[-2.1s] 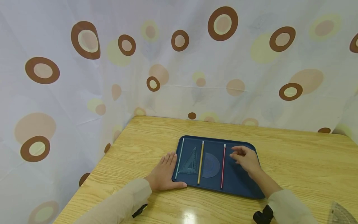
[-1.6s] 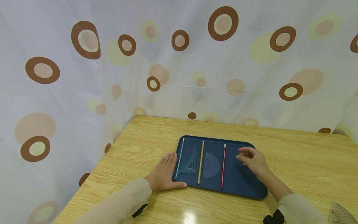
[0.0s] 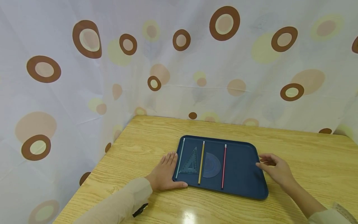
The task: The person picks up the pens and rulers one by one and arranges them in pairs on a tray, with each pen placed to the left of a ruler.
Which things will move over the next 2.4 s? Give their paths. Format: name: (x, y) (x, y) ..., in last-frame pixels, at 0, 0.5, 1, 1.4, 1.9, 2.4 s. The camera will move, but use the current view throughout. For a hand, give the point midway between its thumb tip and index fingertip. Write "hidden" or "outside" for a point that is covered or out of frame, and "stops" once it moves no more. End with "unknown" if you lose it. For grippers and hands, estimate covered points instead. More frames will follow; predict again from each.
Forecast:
right hand: (258, 157) (266, 161) (273, 163) (280, 167) (289, 169) (299, 173)

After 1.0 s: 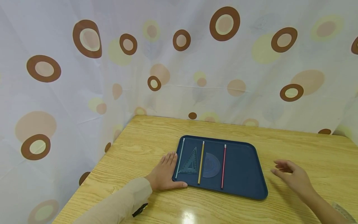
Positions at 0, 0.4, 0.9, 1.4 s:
right hand: (273, 163) (279, 167) (289, 169) (299, 174)

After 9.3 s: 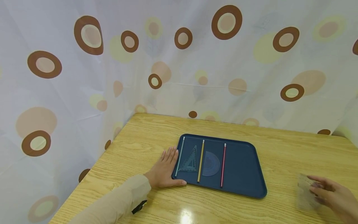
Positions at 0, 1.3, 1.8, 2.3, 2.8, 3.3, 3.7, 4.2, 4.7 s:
clear plastic protractor: (308, 193) (289, 176) (284, 172) (278, 169) (267, 165) (257, 163) (252, 163) (245, 163) (241, 166)
right hand: (306, 177) (291, 165) (286, 162) (280, 158) (269, 154) (259, 153) (254, 153) (246, 153) (243, 156)

